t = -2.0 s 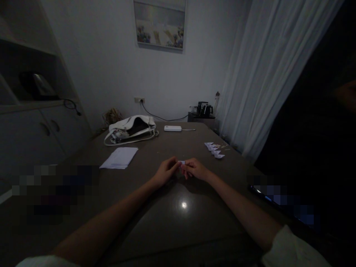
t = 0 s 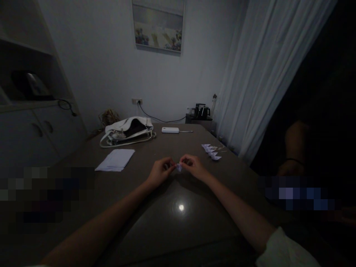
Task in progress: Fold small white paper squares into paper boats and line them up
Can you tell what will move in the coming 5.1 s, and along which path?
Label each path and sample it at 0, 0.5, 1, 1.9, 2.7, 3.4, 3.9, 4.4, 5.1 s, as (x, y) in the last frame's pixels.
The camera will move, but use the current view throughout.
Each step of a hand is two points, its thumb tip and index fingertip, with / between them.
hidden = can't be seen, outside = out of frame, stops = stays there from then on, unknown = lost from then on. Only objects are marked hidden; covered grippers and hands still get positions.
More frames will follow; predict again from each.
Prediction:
right hand: (180, 163)/(180, 164) (183, 158)/(183, 158) (181, 161)/(182, 161) (182, 160)/(182, 161) (178, 167)/(179, 167) (178, 165)/(180, 165) (179, 165)/(180, 162) (177, 171)/(177, 167) (177, 170)/(180, 173)

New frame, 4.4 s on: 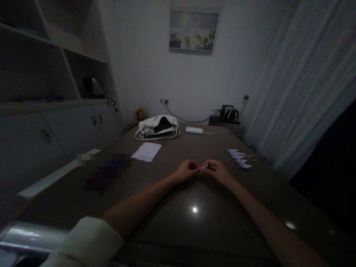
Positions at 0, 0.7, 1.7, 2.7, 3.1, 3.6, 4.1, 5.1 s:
right hand: (202, 170)/(201, 167) (202, 169)/(203, 173) (201, 167)/(205, 176) (206, 162)/(209, 174) (206, 161)/(205, 169) (204, 165)/(204, 167) (204, 167)/(203, 162) (204, 168)/(204, 160)

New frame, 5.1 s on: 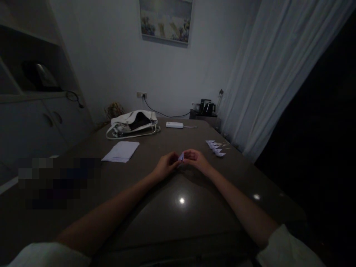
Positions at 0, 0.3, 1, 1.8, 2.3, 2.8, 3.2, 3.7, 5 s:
right hand: (183, 162)/(183, 155) (183, 161)/(183, 154) (186, 158)/(186, 153) (189, 153)/(188, 150) (189, 153)/(187, 151) (182, 162)/(180, 159) (182, 162)/(180, 159) (182, 164)/(180, 162) (184, 161)/(187, 158)

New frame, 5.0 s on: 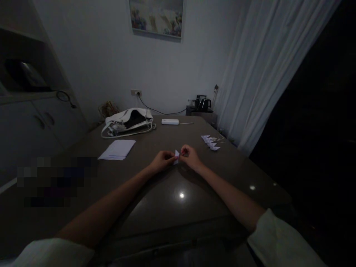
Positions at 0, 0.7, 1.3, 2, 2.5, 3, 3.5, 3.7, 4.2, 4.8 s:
small white folded paper boat: (177, 156) (177, 158) (178, 160) (177, 163) (178, 164) (178, 162) (174, 157) (172, 155) (174, 156) (176, 153)

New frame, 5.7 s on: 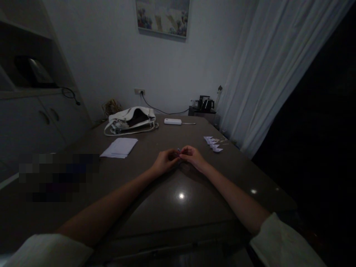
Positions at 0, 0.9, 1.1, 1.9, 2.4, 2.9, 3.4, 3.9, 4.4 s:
small white folded paper boat: (179, 154) (179, 156) (179, 157) (180, 158) (180, 159) (179, 161) stops
left hand: (181, 159)/(181, 155) (182, 160)/(180, 155) (182, 161)/(180, 156) (182, 159)/(177, 153) (178, 160)/(179, 159) (178, 162)/(179, 162) (178, 163)/(178, 164) (178, 163)/(180, 163) (179, 164)/(178, 166)

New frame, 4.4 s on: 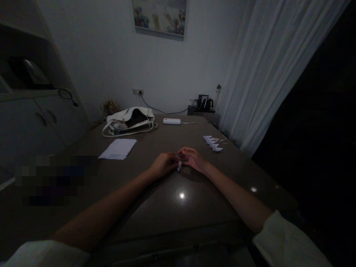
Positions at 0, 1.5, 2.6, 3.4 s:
small white folded paper boat: (180, 164) (181, 160) (181, 157) (181, 156)
left hand: (178, 164)/(178, 167) (179, 161)/(179, 161) (178, 157)/(178, 156) (175, 159)/(177, 158)

